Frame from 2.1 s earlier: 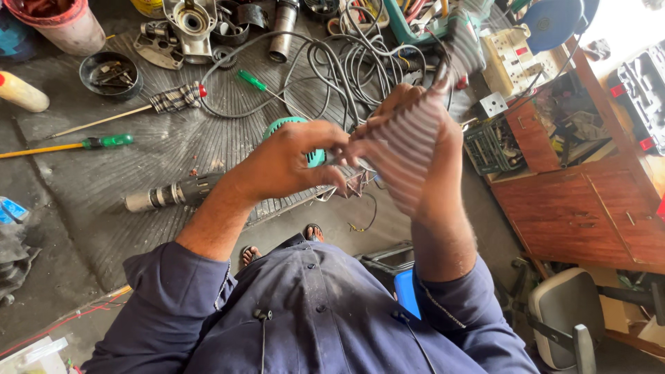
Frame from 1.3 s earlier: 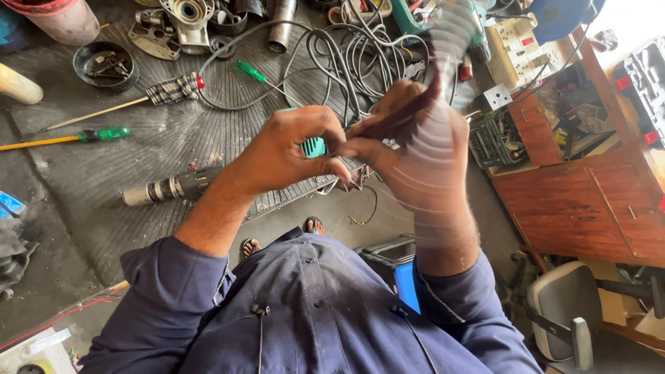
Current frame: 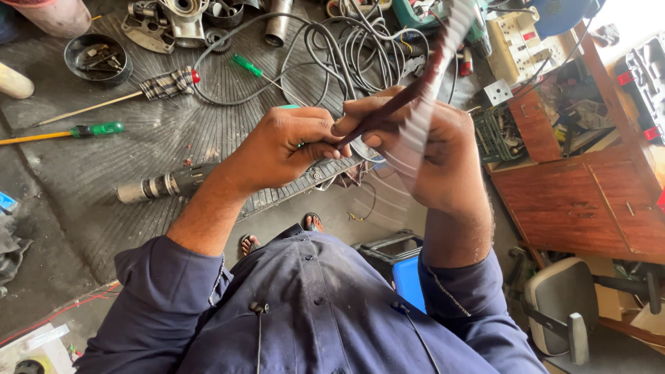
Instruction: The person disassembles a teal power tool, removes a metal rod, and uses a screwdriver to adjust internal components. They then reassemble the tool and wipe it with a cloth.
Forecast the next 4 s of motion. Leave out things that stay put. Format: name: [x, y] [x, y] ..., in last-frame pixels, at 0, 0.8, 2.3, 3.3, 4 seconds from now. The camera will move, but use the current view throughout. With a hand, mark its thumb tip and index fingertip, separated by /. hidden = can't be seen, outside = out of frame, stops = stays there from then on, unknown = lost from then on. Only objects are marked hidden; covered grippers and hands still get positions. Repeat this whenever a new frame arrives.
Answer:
red T-handle rebar screwdriver: [395, 104] [392, 114] [405, 120] [362, 78] [345, 98]
left hand: [341, 156]/[345, 148] [344, 162]/[349, 150] [345, 169]/[335, 143] [275, 94]/[252, 57] [491, 137]/[436, 71]
right hand: [363, 138]/[359, 115] [356, 136]/[353, 119] [350, 163]/[371, 103] [332, 132]/[349, 115] [313, 160]/[299, 132]

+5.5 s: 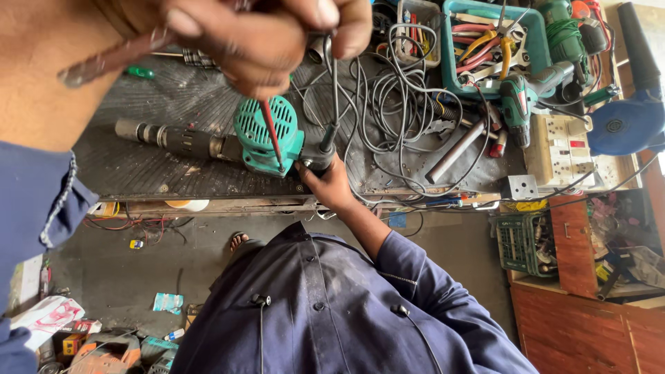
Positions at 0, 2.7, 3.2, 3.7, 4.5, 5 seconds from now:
red T-handle rebar screwdriver: [262, 99] hidden hidden [377, 63] [367, 168] [279, 199]
teal corded rotary hammer drill: [249, 143] [265, 138] [265, 137] [270, 162] [154, 125] [141, 123]
right hand: [297, 166]/[304, 151] [297, 146]/[305, 132] [297, 148]/[306, 129] [297, 163]/[299, 142] [282, 182]/[297, 140] [284, 152]/[286, 133]

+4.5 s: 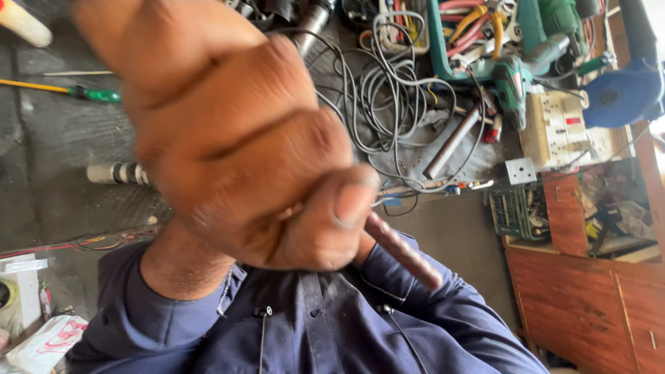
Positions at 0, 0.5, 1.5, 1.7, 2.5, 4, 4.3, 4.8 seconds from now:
red T-handle rebar screwdriver: [376, 229] [287, 298] outside outside [97, 120] [115, 127] [86, 132] [91, 59]
teal corded rotary hammer drill: [130, 173] [115, 166] [228, 176] [220, 174] [199, 161] [193, 150] [193, 151] [185, 154]
left hand: [352, 183]/[316, 144] [346, 233]/[330, 175] outside/[27, 24] outside [112, 9]/[118, 16] [83, 139]/[100, 130] [100, 138]/[111, 132] [126, 84]/[126, 72]
right hand: [278, 212]/[289, 170] [276, 176]/[275, 155] [237, 190]/[255, 137] [232, 193]/[252, 140] [224, 210]/[260, 185] [232, 163]/[256, 144] [235, 161]/[238, 132] [229, 143]/[223, 118]

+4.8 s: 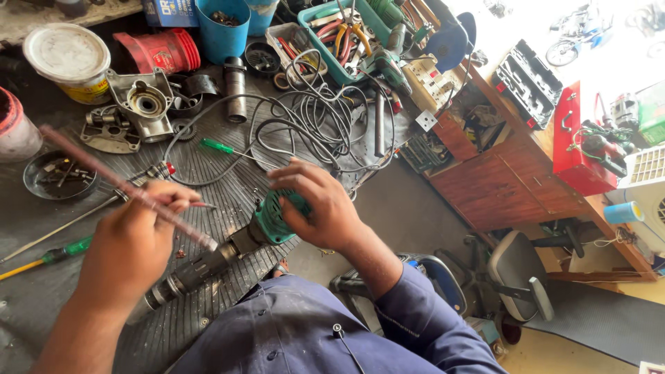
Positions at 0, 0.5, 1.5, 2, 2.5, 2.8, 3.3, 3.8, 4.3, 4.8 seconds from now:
red T-handle rebar screwdriver: [156, 199] [155, 129] [233, 147] [234, 118] [286, 129] [295, 111] [274, 122] [253, 132] [249, 117] [271, 101]
teal corded rotary hammer drill: [260, 229] [253, 232] [255, 233] [255, 231] [254, 232] [270, 224] [286, 222] [288, 213] [275, 219] [279, 222]
left hand: [183, 205]/[180, 195] [205, 168]/[182, 133] [249, 152]/[220, 142] [262, 150]/[232, 94] [283, 135]/[294, 101] [301, 151]/[291, 110] [285, 132]/[282, 90] [268, 125]/[243, 89] [293, 135]/[270, 110] [287, 116]/[255, 73]
right hand: [286, 202]/[275, 187] [272, 203]/[246, 176] [253, 199]/[256, 184] [253, 199]/[260, 187] [265, 190]/[262, 170] [263, 189]/[267, 162] [263, 190]/[258, 174] [257, 190]/[254, 155] [251, 188]/[254, 156] [264, 179]/[259, 168]

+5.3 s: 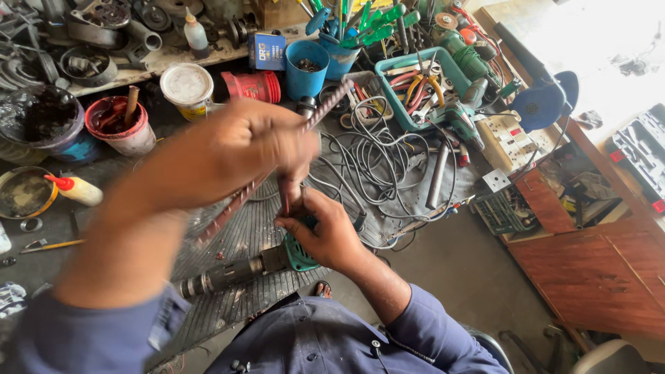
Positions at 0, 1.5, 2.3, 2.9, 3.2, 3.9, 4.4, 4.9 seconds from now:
red T-handle rebar screwdriver: [286, 175] [274, 158] [212, 184] [216, 174] [291, 173] [248, 177] [260, 182] [248, 189]
left hand: [310, 147]/[299, 177] [282, 113]/[295, 95] [231, 136]/[246, 135] [207, 150]/[235, 100] [286, 152]/[307, 119] [226, 155]/[227, 144] [244, 152]/[244, 157] [230, 144]/[253, 169]
right hand: [280, 226]/[287, 212] [274, 243]/[289, 207] [277, 245]/[290, 224] [275, 249]/[289, 219] [277, 222]/[280, 199] [271, 226]/[282, 214] [275, 228]/[276, 214] [274, 229]/[280, 218]

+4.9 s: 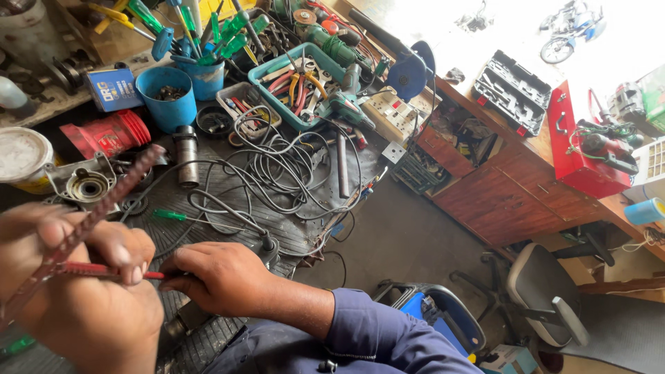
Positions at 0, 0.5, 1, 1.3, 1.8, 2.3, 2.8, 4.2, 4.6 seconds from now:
red T-handle rebar screwdriver: [91, 270] [105, 256] [102, 259] [108, 258] [103, 259] [85, 259] [95, 257] [108, 234] [133, 243]
left hand: [33, 231]/[96, 242] [17, 263]/[102, 266] [86, 248]/[112, 231] [86, 285]/[79, 239] [76, 276]/[86, 259] [80, 278]/[9, 207] [22, 213]/[110, 281] [15, 252]/[96, 223] [56, 225]/[127, 212]
right hand: [165, 291]/[171, 276] [169, 289]/[171, 266] [169, 287]/[170, 268] [167, 286]/[170, 270] [170, 285]/[173, 271] [166, 287]/[173, 274] [167, 292]/[177, 274] [164, 283]/[179, 273] [175, 280]/[192, 274]

